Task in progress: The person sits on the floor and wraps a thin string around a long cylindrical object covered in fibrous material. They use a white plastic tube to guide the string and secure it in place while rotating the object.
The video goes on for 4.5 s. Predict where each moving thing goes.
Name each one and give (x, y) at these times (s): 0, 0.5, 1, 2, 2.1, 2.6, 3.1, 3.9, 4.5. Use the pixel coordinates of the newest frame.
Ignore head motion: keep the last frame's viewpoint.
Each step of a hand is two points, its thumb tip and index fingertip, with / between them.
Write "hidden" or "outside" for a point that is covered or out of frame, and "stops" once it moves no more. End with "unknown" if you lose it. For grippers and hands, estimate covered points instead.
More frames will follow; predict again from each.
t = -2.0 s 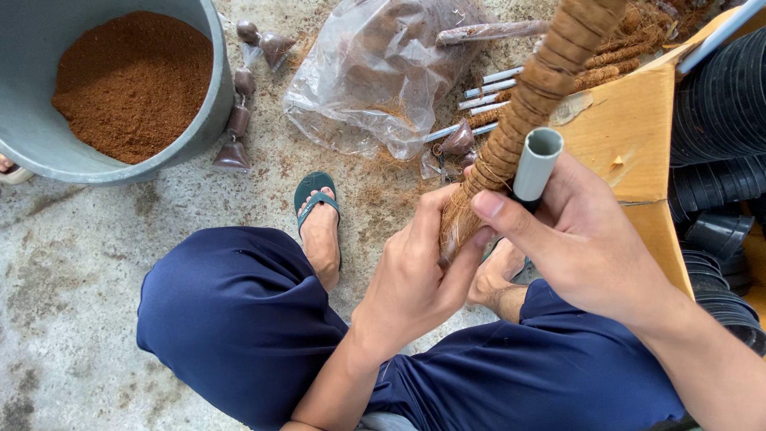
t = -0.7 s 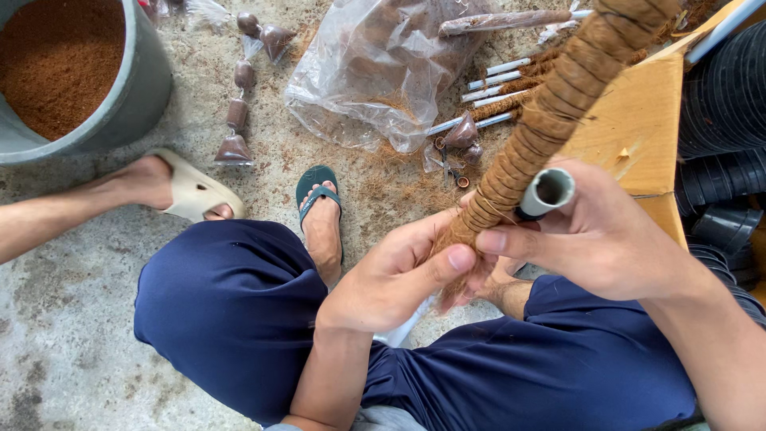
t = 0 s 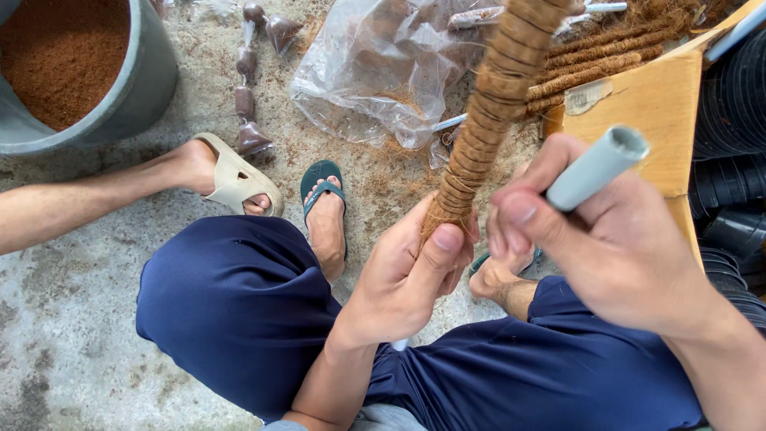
brown coir-wrapped pole: (488, 120) (485, 139) (514, 126) (542, 124) (526, 122) (496, 142) (536, 128) (514, 136) (484, 114)
whitish plastic tube with black string: (586, 176) (542, 205) (573, 171) (558, 181) (557, 164) (589, 196) (595, 178) (547, 198) (562, 166)
left hand: (447, 231)/(472, 239) (421, 245)/(456, 281) (454, 237)/(485, 242) (464, 220)/(490, 213) (455, 216)/(485, 215) (427, 223)/(480, 248) (461, 224)/(493, 208) (434, 220)/(472, 254) (443, 215)/(473, 210)
right hand: (517, 212)/(519, 215) (485, 250)/(459, 206) (507, 212)/(500, 205) (502, 216)/(488, 190) (513, 212)/(503, 186) (508, 241)/(505, 185) (506, 225)/(523, 202) (486, 241)/(469, 205) (500, 208)/(501, 198)

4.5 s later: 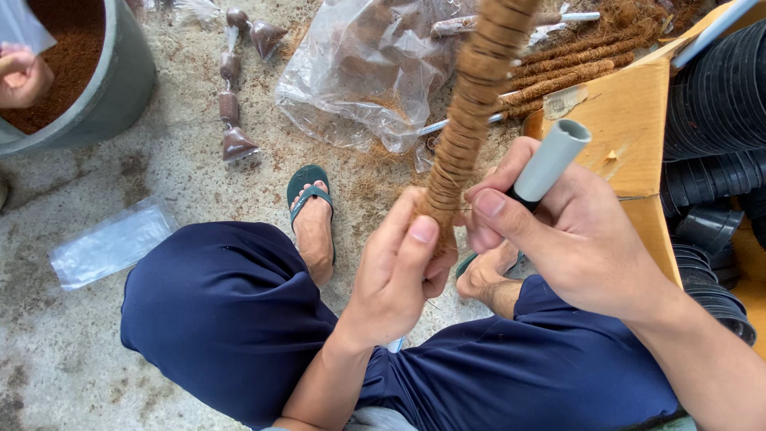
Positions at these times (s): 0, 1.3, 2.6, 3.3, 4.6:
brown coir-wrapped pole: (468, 120) (492, 123) (472, 139) (464, 125) (486, 128)
whitish plastic tube with black string: (542, 169) (553, 164) (532, 178) (558, 149) (572, 134)
left hand: (430, 218)/(459, 213) (450, 233)/(471, 224) (428, 224)/(455, 251) (430, 210)/(459, 224) (449, 217)/(461, 216)
right hand: (485, 210)/(485, 201) (503, 208)/(499, 193) (485, 220)/(484, 176) (500, 184)/(485, 173) (521, 168)/(513, 166)

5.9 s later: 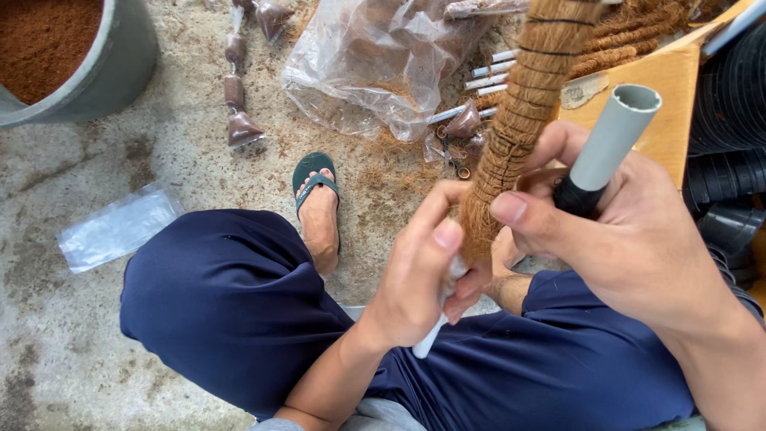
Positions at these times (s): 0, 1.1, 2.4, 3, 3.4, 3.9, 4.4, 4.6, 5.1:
brown coir-wrapped pole: (515, 127) (506, 117) (478, 125) (472, 116) (448, 111) (473, 123) (502, 121) (488, 128) (499, 123)
whitish plastic tube with black string: (604, 152) (563, 132) (530, 158) (585, 122) (626, 147) (643, 167) (701, 201) (642, 171) (574, 180)
left hand: (456, 219)/(495, 228) (466, 214)/(479, 202) (429, 214)/(467, 174) (448, 202)/(457, 184) (435, 200)/(453, 192) (435, 215)/(466, 215) (453, 218)/(469, 205) (436, 221)/(469, 226) (450, 213)/(488, 218)
right hand: (509, 208)/(511, 179) (486, 181)/(481, 160) (490, 212)/(469, 179) (508, 173)/(492, 167) (557, 212)/(566, 231) (516, 246)/(602, 246) (538, 217)/(631, 249) (512, 208)/(574, 219) (495, 207)/(498, 187)

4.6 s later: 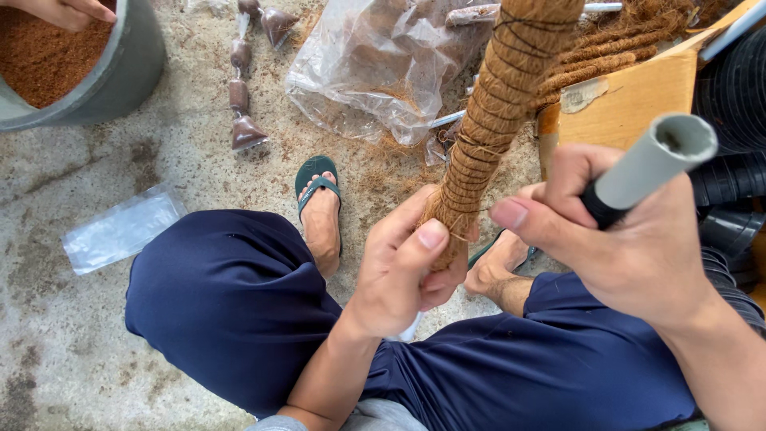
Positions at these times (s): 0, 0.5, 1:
brown coir-wrapped pole: (488, 129) (499, 125) (531, 108)
whitish plastic tube with black string: (640, 171) (573, 180) (658, 216)
left hand: (437, 221)/(470, 227) (451, 214)/(489, 219) (479, 211)/(501, 225)
right hand: (512, 208)/(574, 219) (495, 207)/(499, 188) (549, 201)/(530, 181)

